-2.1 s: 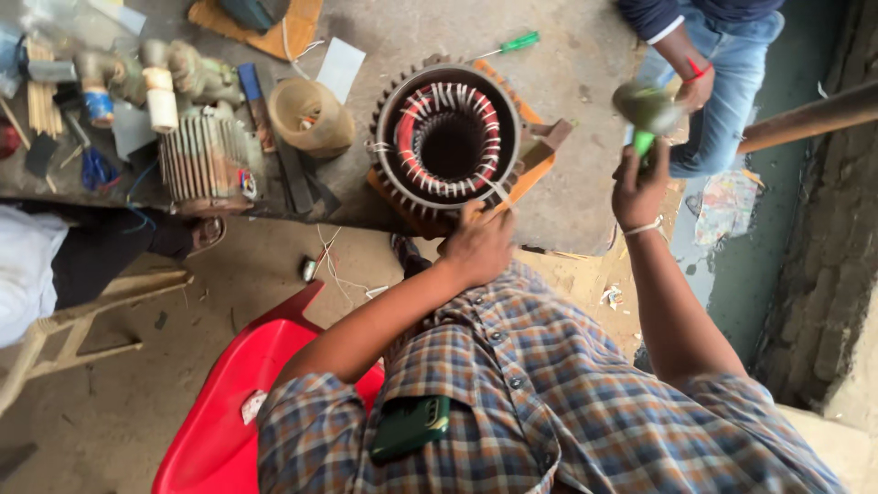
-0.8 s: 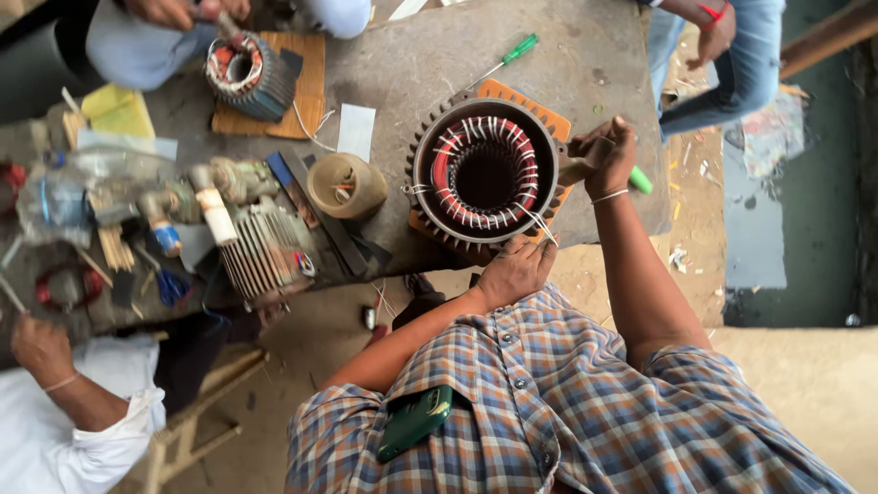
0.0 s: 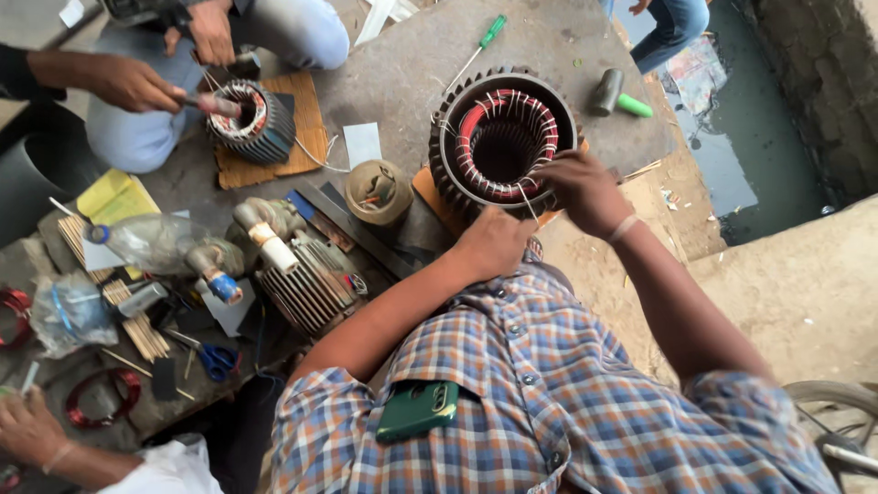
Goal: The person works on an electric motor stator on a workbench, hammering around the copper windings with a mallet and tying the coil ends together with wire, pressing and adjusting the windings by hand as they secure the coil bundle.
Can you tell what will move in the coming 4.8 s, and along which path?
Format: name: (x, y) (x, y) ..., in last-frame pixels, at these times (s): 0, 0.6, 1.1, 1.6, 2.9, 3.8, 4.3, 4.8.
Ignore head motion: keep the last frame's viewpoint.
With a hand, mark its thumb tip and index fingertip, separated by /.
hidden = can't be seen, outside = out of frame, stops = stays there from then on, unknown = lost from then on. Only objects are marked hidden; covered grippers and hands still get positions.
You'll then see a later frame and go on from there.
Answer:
mallet with green handle: (615, 96) (615, 96) (615, 96) (615, 96) (615, 96) (618, 98) (580, 216) (593, 208)
white tying cord: (528, 203) (535, 199) (543, 196) (523, 169) (558, 173) (527, 182) (545, 165) (560, 163)
left hand: (522, 242)/(530, 229) (519, 176)/(522, 174) (532, 181)/(530, 177) (517, 137)/(543, 114) (555, 175)/(561, 161) (501, 187)/(494, 186) (525, 182)/(511, 168) (527, 159)/(527, 158)
right hand: (558, 190)/(542, 176) (541, 216)/(534, 211) (542, 217)/(536, 211) (545, 218)/(534, 206) (570, 167)/(560, 169) (615, 111)/(627, 102) (578, 243)/(567, 240) (578, 231)/(571, 242)

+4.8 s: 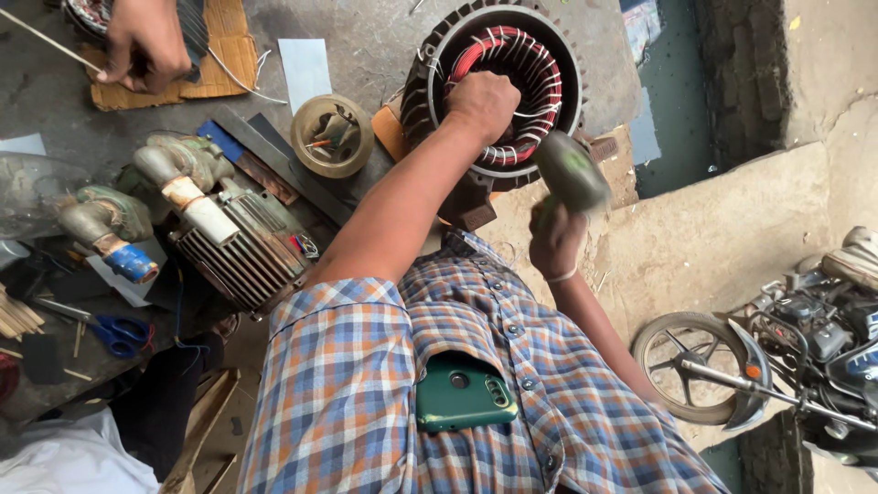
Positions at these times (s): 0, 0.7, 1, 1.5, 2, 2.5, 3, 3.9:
mallet with green handle: (569, 176) (543, 139) (596, 131) (630, 13) (525, 111) (519, 105) (540, 121) (494, 7)
white tying cord: (532, 118) (522, 110) (518, 110) (526, 170) (544, 173) (553, 177) (553, 172) (516, 162)
left hand: (498, 109)/(497, 107) (489, 99)/(488, 101) (503, 120)/(487, 107) (531, 203)/(535, 200) (543, 215)/(552, 204) (546, 218)/(556, 208) (547, 211)/(553, 208) (510, 207)/(517, 195)
right hand: (548, 197)/(538, 207) (547, 177)/(553, 171) (592, 158)/(584, 146) (605, 72)/(605, 72) (538, 131)/(545, 114) (532, 129)/(539, 108) (563, 143)/(568, 123) (509, 37)/outside

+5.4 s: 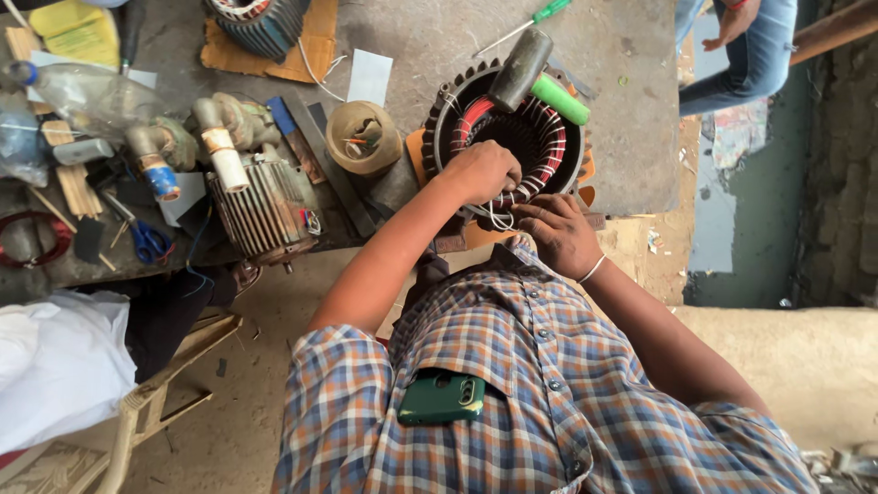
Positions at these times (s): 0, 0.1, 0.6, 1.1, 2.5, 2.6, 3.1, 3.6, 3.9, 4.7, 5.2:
mallet with green handle: (531, 78) (531, 78) (531, 78) (531, 78) (525, 75) (529, 73) (597, 258) (563, 217) (662, 183) (530, 63) (526, 141)
white tying cord: (498, 218) (499, 219) (509, 216) (510, 167) (516, 163) (518, 161) (543, 177) (550, 172) (537, 178) (564, 224) (562, 229)
left hand: (511, 185)/(514, 184) (512, 187)/(515, 186) (526, 185)/(526, 173) (519, 136)/(516, 127) (504, 154)/(494, 151) (505, 158)/(494, 152) (514, 151)/(511, 152) (519, 151)/(516, 149) (530, 176)/(517, 179) (540, 271)/(556, 263) (546, 272)/(572, 262)
right hand: (529, 228)/(517, 221) (528, 228)/(517, 222) (525, 227)/(515, 218) (519, 226)/(514, 214) (527, 101)/(547, 71) (537, 98)/(550, 75) (576, 265)/(554, 244) (558, 233)/(555, 214) (652, 218)/(654, 203) (549, 123)/(561, 114) (537, 184)/(553, 181)

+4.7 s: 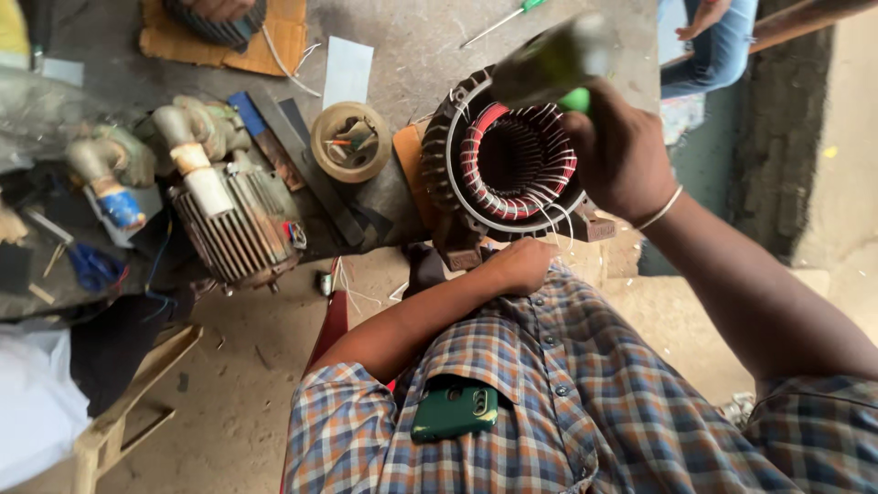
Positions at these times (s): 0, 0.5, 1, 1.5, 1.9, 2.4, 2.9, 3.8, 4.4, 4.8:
mallet with green handle: (554, 69) (532, 143) (665, 168) (644, 230) (582, 101) (559, 86) stops
white tying cord: (558, 221) (558, 226) (562, 228) (556, 223) (541, 209) (536, 216) (534, 195) (529, 175) (533, 199) (524, 151)
left hand: (538, 269)/(552, 260) (545, 270)/(568, 258) (540, 273)/(564, 262) (543, 263)/(558, 256) (536, 247)/(549, 238) (530, 250)/(530, 240) (536, 184)/(536, 183) (521, 156)/(530, 137) (490, 173)/(494, 166) (516, 141)/(515, 138)
right hand: (568, 131)/(577, 119) (543, 187)/(556, 182) (632, 218)/(630, 204) (606, 243)/(607, 229) (585, 133)/(599, 95) (542, 163)/(532, 139) (538, 231)/(528, 216) (537, 221)/(533, 212) (539, 209)/(540, 203) (534, 227)/(534, 216)

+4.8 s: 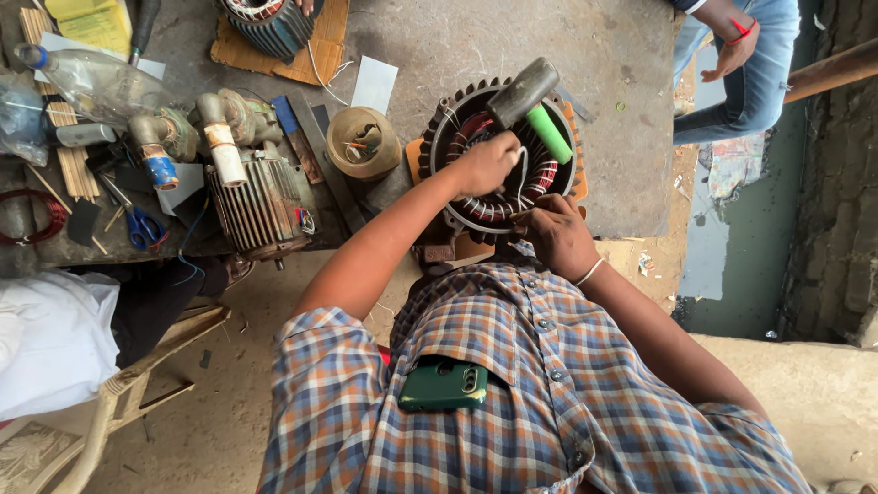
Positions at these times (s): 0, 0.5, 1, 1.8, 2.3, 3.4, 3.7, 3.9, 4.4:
white tying cord: (521, 167) (536, 209) (556, 268) (527, 246) (540, 238) (516, 164) (501, 167) (514, 171) (542, 181)
left hand: (513, 157)/(515, 155) (575, 177)/(558, 177) (582, 275)/(597, 281) (505, 189)/(511, 188) (507, 197)/(515, 191) (532, 142)/(524, 123) (507, 108)/(518, 102) (588, 177)/(642, 164) (499, 181)/(491, 179)
right hand: (519, 235)/(519, 224) (536, 212)/(531, 196) (536, 238)/(528, 217) (526, 236)/(524, 225) (538, 219)/(529, 211) (525, 233)/(524, 218) (531, 218)/(534, 203) (530, 198)/(526, 170) (582, 173)/(581, 174)

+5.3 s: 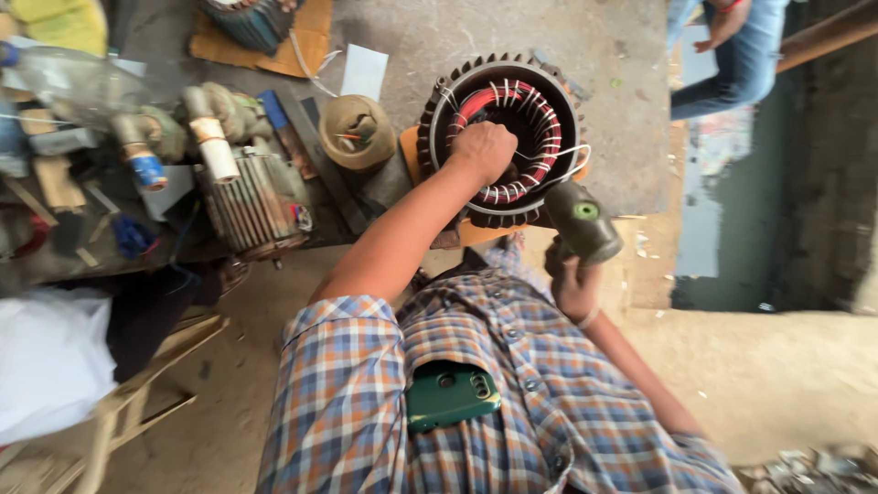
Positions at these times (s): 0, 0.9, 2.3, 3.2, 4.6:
mallet with green handle: (582, 224) (551, 203) (612, 42) (514, 144) (501, 118)
white tying cord: (568, 155) (589, 158) (559, 214) (590, 245) (595, 234)
left hand: (495, 151)/(496, 153) (519, 142)/(520, 147) (568, 244)/(573, 259) (600, 279)/(598, 288) (599, 277)/(604, 281)
right hand: (565, 250)/(555, 238) (560, 248)/(556, 248) (615, 109)/(615, 125) (542, 179)/(574, 179) (538, 151)/(575, 152)

